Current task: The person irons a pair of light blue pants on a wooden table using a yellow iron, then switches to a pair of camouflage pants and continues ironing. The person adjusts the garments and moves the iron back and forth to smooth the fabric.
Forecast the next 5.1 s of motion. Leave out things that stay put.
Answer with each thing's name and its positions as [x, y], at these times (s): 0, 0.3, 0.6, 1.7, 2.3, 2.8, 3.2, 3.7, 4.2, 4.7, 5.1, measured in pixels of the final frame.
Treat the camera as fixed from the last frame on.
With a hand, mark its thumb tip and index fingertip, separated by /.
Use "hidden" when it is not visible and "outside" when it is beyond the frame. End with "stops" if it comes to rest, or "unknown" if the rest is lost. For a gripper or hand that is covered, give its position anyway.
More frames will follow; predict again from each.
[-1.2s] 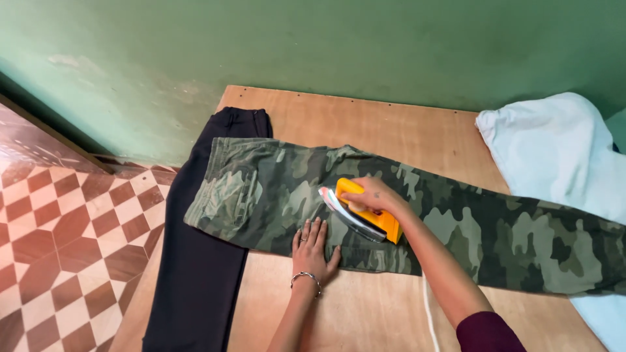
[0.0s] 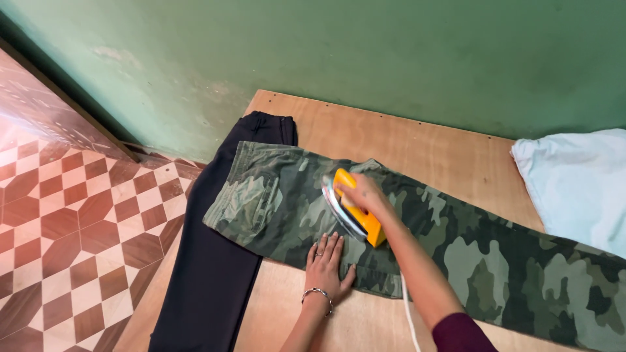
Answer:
yellow iron: [354, 208] [352, 199] [352, 216] [319, 191] [312, 208] [345, 223] [360, 202] [406, 228] [428, 250] [446, 236] [450, 286]
left hand: [352, 267]/[340, 238] [348, 261]/[337, 238] [342, 258]/[334, 243] [334, 249]/[335, 244] [328, 247]/[333, 253] [323, 246]/[329, 258] [324, 245]/[329, 256] [396, 263]/[374, 237] [394, 265]/[375, 238] [397, 270]/[383, 242] [412, 272]/[401, 246]
right hand: [337, 186]/[348, 181] [334, 178]/[342, 177] [334, 205]/[336, 192] [298, 169]/[310, 166] [287, 193]/[292, 188] [323, 211]/[327, 206] [343, 180]/[355, 179] [393, 203]/[403, 195] [411, 228]/[419, 215] [438, 206]/[448, 208] [442, 256]/[442, 247]

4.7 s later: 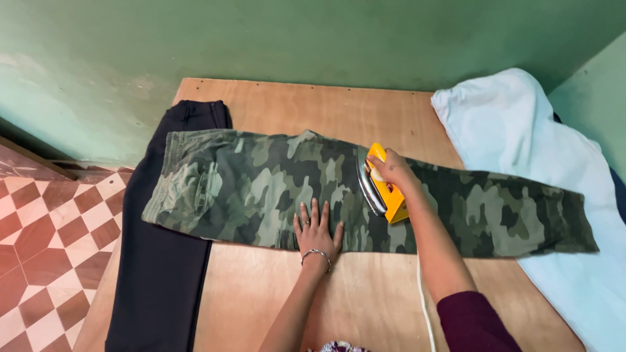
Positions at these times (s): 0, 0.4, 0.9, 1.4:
yellow iron: [382, 184] [387, 226] [399, 211] [392, 199]
left hand: [340, 223]/[324, 201] [355, 222]/[342, 201] stops
right hand: [370, 158]/[381, 158] [375, 201]/[378, 194] [390, 178]/[391, 183] [385, 164]/[387, 170]

